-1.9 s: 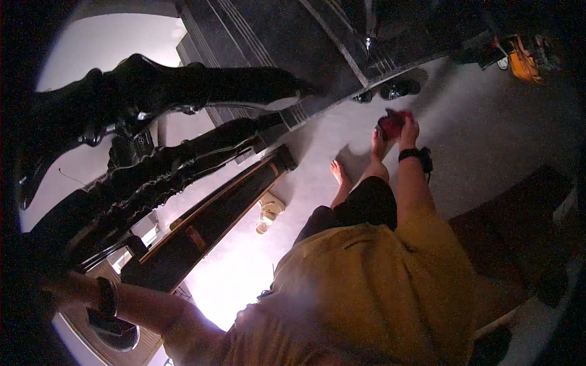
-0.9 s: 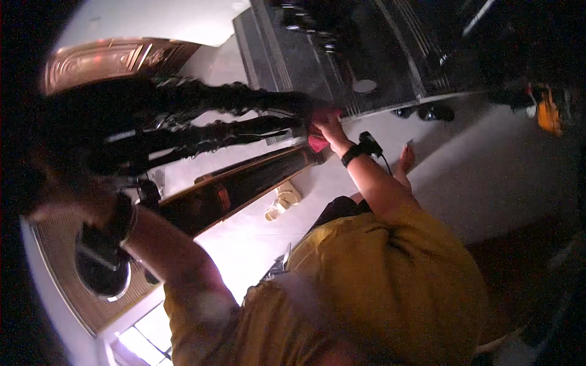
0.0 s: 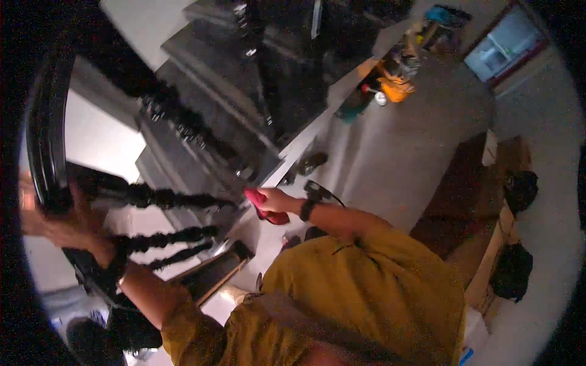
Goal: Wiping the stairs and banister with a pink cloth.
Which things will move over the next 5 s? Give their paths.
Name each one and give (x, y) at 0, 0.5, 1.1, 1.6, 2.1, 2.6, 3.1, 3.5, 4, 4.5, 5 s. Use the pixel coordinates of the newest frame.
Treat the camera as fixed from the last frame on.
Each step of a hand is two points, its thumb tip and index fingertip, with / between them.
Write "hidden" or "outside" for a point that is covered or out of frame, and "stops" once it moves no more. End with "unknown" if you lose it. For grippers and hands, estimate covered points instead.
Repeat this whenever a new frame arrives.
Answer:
pink cloth: (263, 206) (389, 177) (446, 131) (401, 114) (337, 183) (276, 210) (258, 216) (235, 228) (222, 209) (241, 215) (233, 206)
left hand: (65, 174)/(38, 195) (302, 129)/(292, 109) (345, 62)/(335, 52) (365, 165)/(355, 160) (342, 239)/(335, 238) (327, 290)/(313, 289) (327, 296)/(312, 295) (315, 307)/(300, 305) (283, 309)/(273, 304) (286, 309)/(275, 302) (282, 307)/(271, 300)
right hand: (256, 209)/(256, 201) (383, 175)/(380, 167) (451, 122)/(441, 123) (404, 112)/(395, 105) (331, 183)/(322, 179) (266, 213)/(263, 204) (252, 211)/(248, 207) (237, 227)/(234, 221) (225, 223)/(219, 215) (242, 213)/(246, 203) (232, 215)/(231, 206)

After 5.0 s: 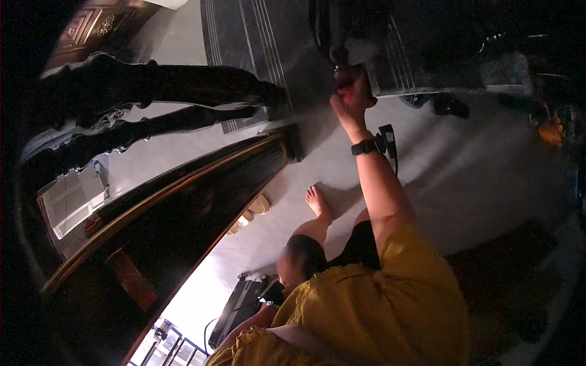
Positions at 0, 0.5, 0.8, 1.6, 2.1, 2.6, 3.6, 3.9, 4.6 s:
pink cloth: (348, 81) (344, 88) (357, 142) (280, 115) (392, 143) (511, 229) hidden hidden hidden
right hand: (335, 95)/(345, 77) (340, 102)/(352, 74) (366, 130)/(364, 122) (285, 122)/(282, 109) (384, 148)/(389, 142) (506, 231)/(505, 227) unknown

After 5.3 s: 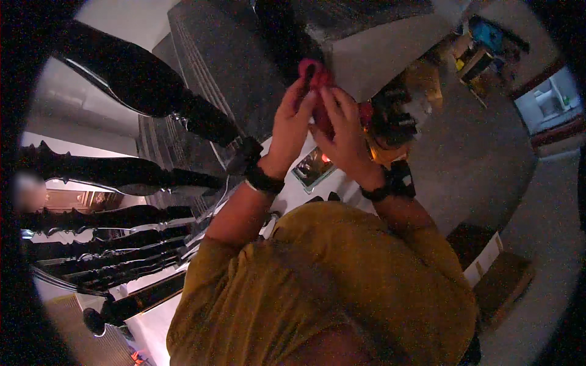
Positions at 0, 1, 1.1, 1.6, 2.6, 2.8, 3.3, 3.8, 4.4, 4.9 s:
pink cloth: (319, 91) hidden hidden (313, 93) (311, 92) (313, 94) (322, 96) (323, 121) (324, 123) (354, 106)
left hand: (306, 99)/(301, 83) (262, 53)/(284, 54) (263, 51)/(287, 53) (266, 50)/(285, 48) (267, 50)/(278, 47) (259, 48)/(274, 47) (257, 48)/(274, 52) (267, 60)/(268, 71) (257, 54)/(271, 57) (277, 83)/(269, 77)
right hand: (314, 127)/(320, 95) (299, 90)/(307, 55) (301, 89)/(311, 53) (306, 96)/(309, 69) (318, 107)/(316, 81) (324, 105)/(317, 85) (338, 124)/(331, 93) (313, 105)/(312, 69) (310, 108)/(310, 73) (353, 118)/(354, 97)

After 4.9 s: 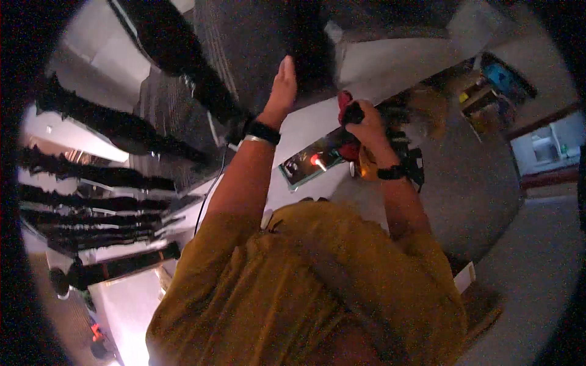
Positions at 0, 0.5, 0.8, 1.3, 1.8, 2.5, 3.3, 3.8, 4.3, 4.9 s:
pink cloth: (349, 112) (324, 23) (371, 18) (487, 69) (361, 30) (340, 35) (344, 17) (427, 44) (401, 21) (415, 33)
left hand: (280, 77)/(274, 72) (295, 77)/(285, 67) (298, 75)/(285, 66) (312, 82)/(284, 65) (316, 87)/(284, 67) (302, 89)/(270, 72) (304, 83)/(276, 67) (304, 83)/(275, 68) (304, 81)/(272, 67) (295, 87)/(266, 74)
right hand: (346, 123)/(350, 103) (362, 52)/(344, 19) (393, 40)/(370, 16) (498, 66)/(477, 38) (330, 10)/(325, 4) (309, 17)/(300, 11) (354, 20)/(352, 17) (422, 25)/(416, 20) outside outside

